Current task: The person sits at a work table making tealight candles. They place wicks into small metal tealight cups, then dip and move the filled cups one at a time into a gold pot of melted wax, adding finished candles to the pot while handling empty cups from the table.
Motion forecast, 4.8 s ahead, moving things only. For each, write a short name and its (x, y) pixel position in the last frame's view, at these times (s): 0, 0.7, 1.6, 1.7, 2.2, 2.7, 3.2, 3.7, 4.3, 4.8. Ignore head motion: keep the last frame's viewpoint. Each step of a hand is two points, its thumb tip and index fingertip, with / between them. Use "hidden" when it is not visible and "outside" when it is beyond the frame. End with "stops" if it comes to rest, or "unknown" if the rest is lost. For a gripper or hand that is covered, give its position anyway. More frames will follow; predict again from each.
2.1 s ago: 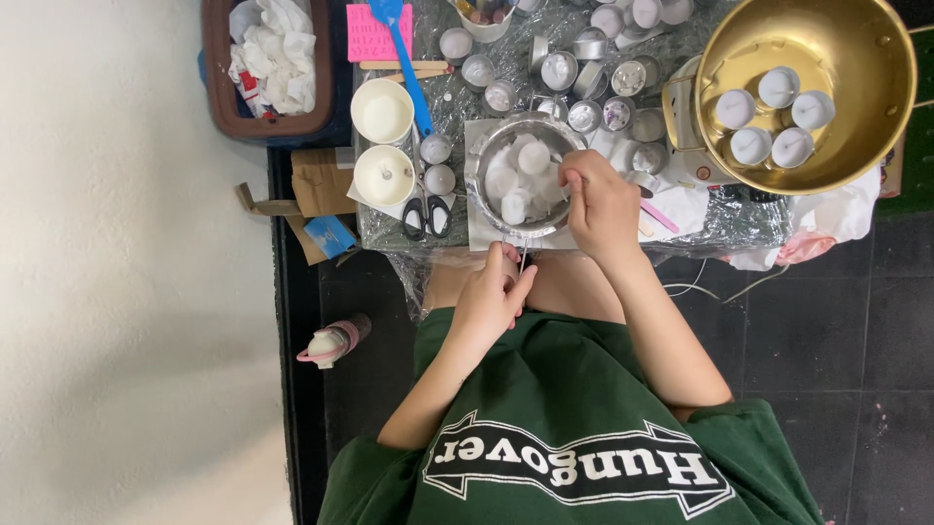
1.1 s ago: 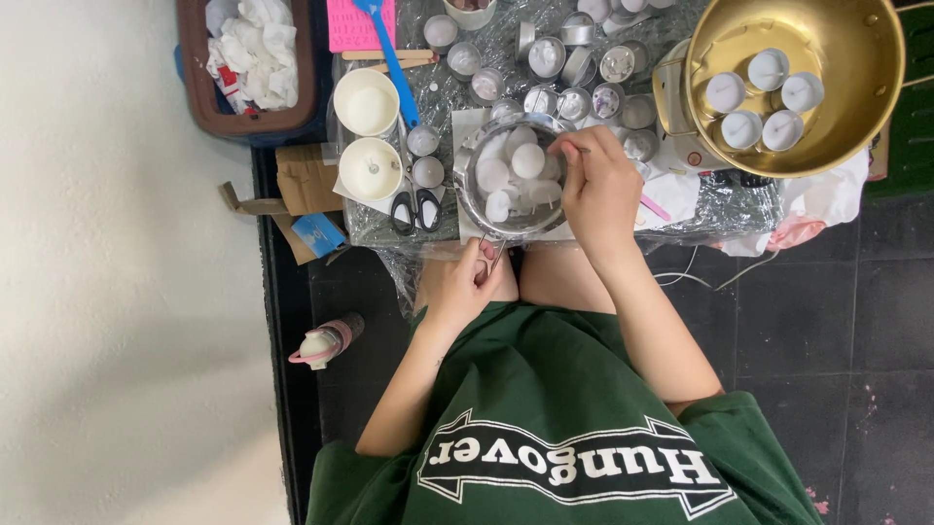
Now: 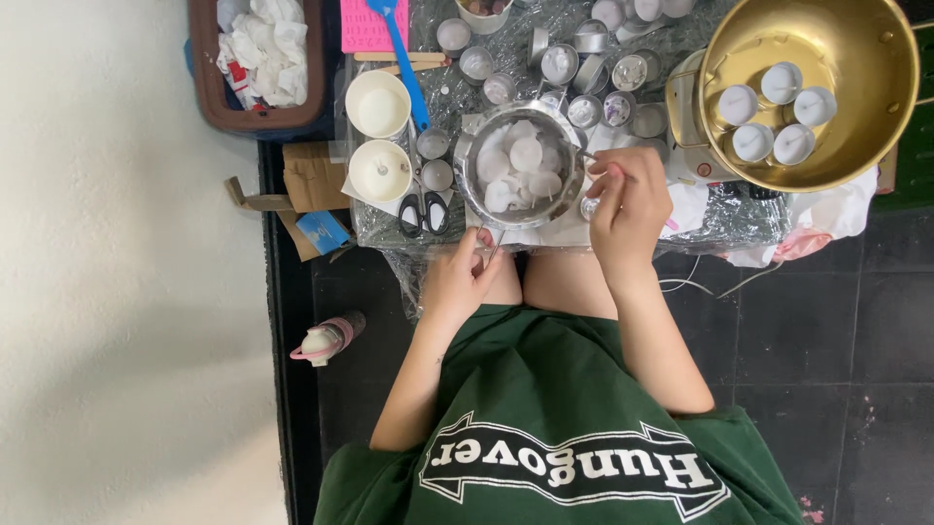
thin metal spatula tool: (587, 155) (568, 158) (557, 150) (556, 149) (550, 145) (537, 135) (542, 136) (547, 137) (547, 154) (549, 177)
left hand: (500, 252)/(486, 242) (498, 259)/(487, 243) (495, 254)/(485, 238) (498, 255)/(485, 235) (494, 259)/(486, 242) (479, 261)/(471, 242) (480, 255)/(472, 234) (486, 260)/(476, 241) stops
right hand: (610, 163)/(595, 166) (591, 180)/(592, 165) (538, 167)/(535, 153) (554, 170)/(547, 159) (577, 156)/(578, 155) (555, 147)/(552, 143) (537, 159)/(530, 151) (578, 154)/(569, 140) (584, 165)/(572, 151) (596, 185)/(578, 173)

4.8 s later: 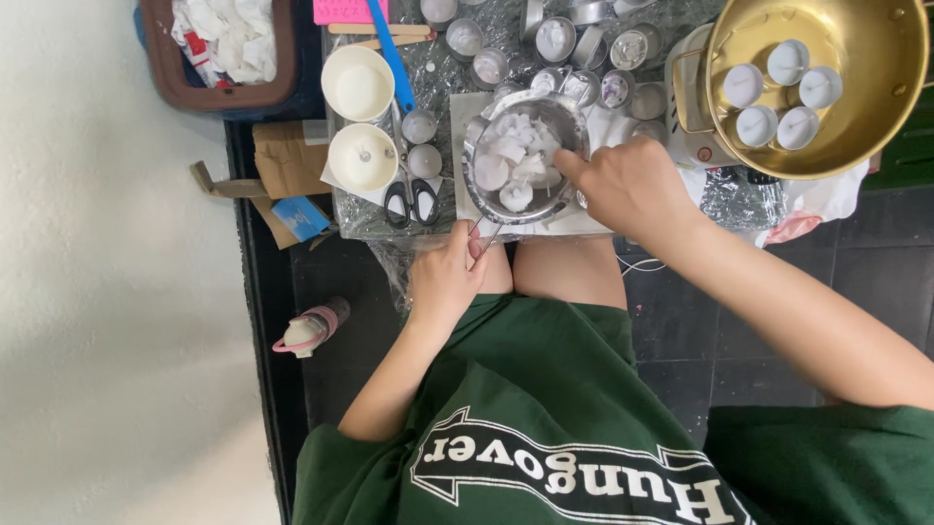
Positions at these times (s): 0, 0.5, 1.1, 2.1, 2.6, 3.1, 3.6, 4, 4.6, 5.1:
steel melting bowl with wire handle: (525, 156) (525, 155) (523, 148) (514, 148) (521, 148) (521, 147) (522, 146) (519, 139) (510, 136) (518, 152)
thin metal spatula tool: (549, 162) (572, 154) (553, 161) hidden hidden hidden hidden hidden hidden (562, 131)
right hand: (598, 171)/(579, 157) (600, 170)/(601, 159) (575, 174)/(581, 172) (610, 169)/(601, 162) (583, 190)/(586, 185) (597, 162)/(593, 157) (590, 166)/(592, 162) (579, 156)/(577, 149) (573, 122)/(580, 123) (592, 144)/(588, 133)

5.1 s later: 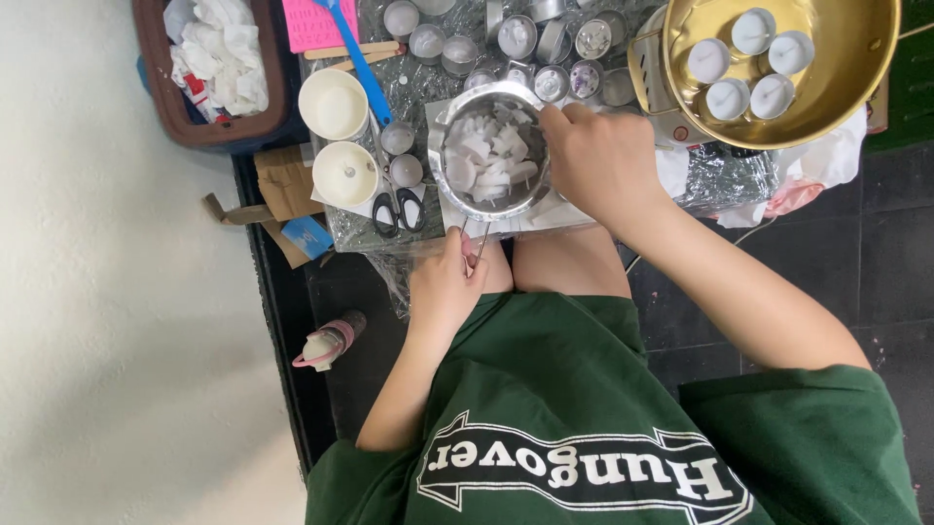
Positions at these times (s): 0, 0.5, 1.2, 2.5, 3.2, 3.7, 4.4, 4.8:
thin metal spatula tool: (534, 125) (542, 150) (527, 151) (532, 125) (580, 158) (515, 206) hidden hidden
left hand: (479, 256)/(466, 249) (483, 257)/(468, 248) (501, 255)/(480, 250) (472, 255)/(454, 243) (464, 249)/(451, 237) (499, 256)/(483, 248) (490, 254)/(476, 245) (487, 249)/(473, 243)
right hand: (565, 135)/(561, 125) (560, 159)/(563, 156) (550, 155)/(544, 145) (561, 138)/(555, 133) (611, 167)/(609, 167) (546, 214)/(533, 207) (530, 205)/(521, 191) (511, 190)/(508, 185)

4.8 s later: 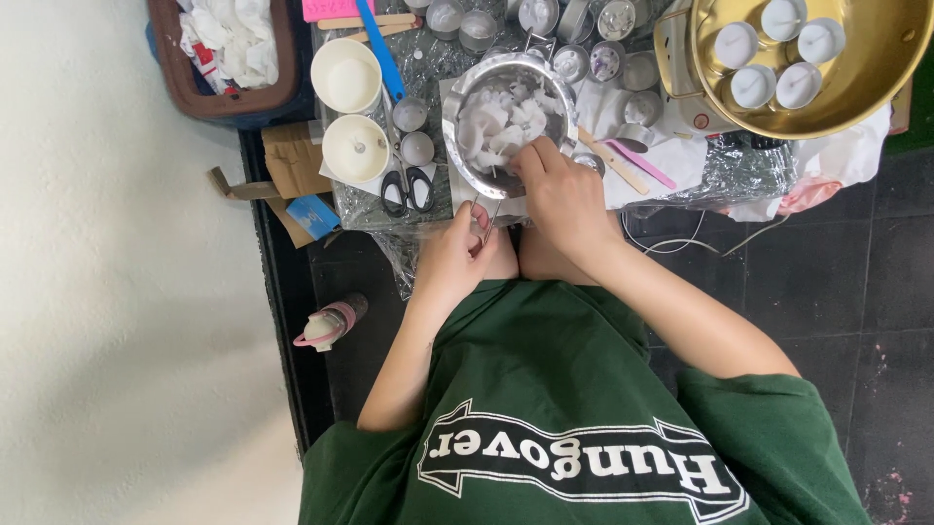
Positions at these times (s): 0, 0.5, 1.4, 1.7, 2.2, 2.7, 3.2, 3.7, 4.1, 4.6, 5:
steel melting bowl with wire handle: (509, 125) (502, 128) (512, 133) (512, 131) (504, 124) (531, 133) (519, 128) (530, 120) stops
thin metal spatula tool: hidden (519, 163) (572, 172) (587, 173) (628, 134) (625, 122) (598, 128) (606, 120) stops
left hand: (496, 232)/(482, 225) (495, 230)/(482, 222) (499, 233)/(481, 228) (500, 233)/(481, 226) (500, 231)/(480, 227) (507, 239)/(489, 232) (489, 213)/(480, 201) (502, 208)/(489, 213) stops
right hand: (523, 172)/(521, 166) (533, 162)/(543, 160) (591, 180)/(595, 176) (606, 183)/(614, 176) (643, 165)/(639, 151) (642, 173)/(648, 163) (660, 161)/(661, 182) (760, 154)/(793, 154) (752, 142)/(783, 143) (748, 147)/(790, 140) (747, 150)/(786, 143)

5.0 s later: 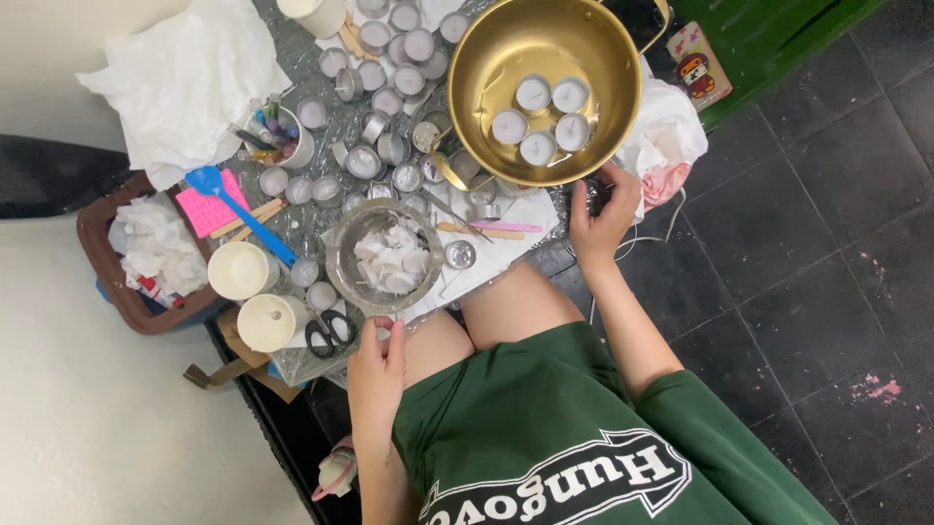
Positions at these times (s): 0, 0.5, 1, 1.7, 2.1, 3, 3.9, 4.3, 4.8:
pink tweezers: (505, 226) (505, 226) (525, 223) (571, 239) (491, 277) (455, 247) (459, 266) (581, 221) (591, 90)
left hand: (401, 326)/(397, 332) (398, 318)/(393, 323) (405, 316)/(397, 321) (395, 319)/(370, 306) (414, 288)/(404, 272) (382, 278)/(378, 271) (405, 290)/(394, 288) (382, 282)/(365, 269) (369, 284)/(359, 273)
right hand: (581, 182)/(604, 167) (531, 222)/(538, 203) (544, 216)/(549, 209) (590, 229)/(593, 233) (509, 280)/(517, 277) (487, 242)/(491, 249) (461, 267)/(458, 259) (562, 217)/(569, 208) (575, 97)/(582, 82)

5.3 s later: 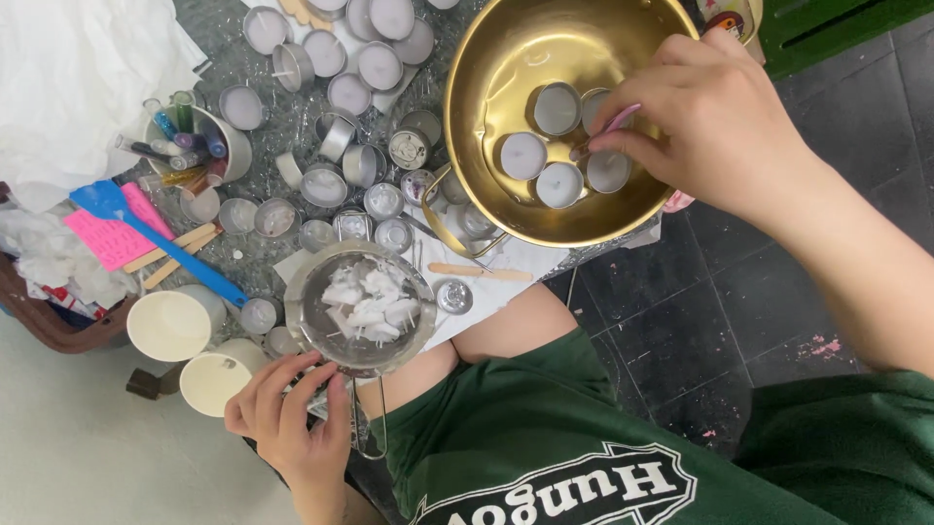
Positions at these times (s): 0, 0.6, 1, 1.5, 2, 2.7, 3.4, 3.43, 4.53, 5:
pink tweezers: (614, 122) (613, 128) (596, 145) (596, 152) (668, 140) (814, 264) (684, 207) (683, 203) (845, 180) (633, 68)
left hand: (341, 372)/(329, 370) (339, 371)/(327, 369) (336, 373)/(325, 372) (333, 375)/(325, 373) (325, 380)/(317, 382) (412, 435)/(404, 439) (415, 450)/(406, 455) (415, 450)/(407, 454) (406, 447)/(396, 452) (399, 450)/(388, 452)
right hand: (599, 156)/(604, 129) (599, 152)/(610, 132) (590, 163)/(604, 142) (585, 167)/(600, 145) (634, 165)/(658, 150) (815, 243)/(788, 239) (641, 196)/(659, 186) (640, 193)/(659, 191) (831, 171)/(801, 173) (611, 74)/(619, 67)

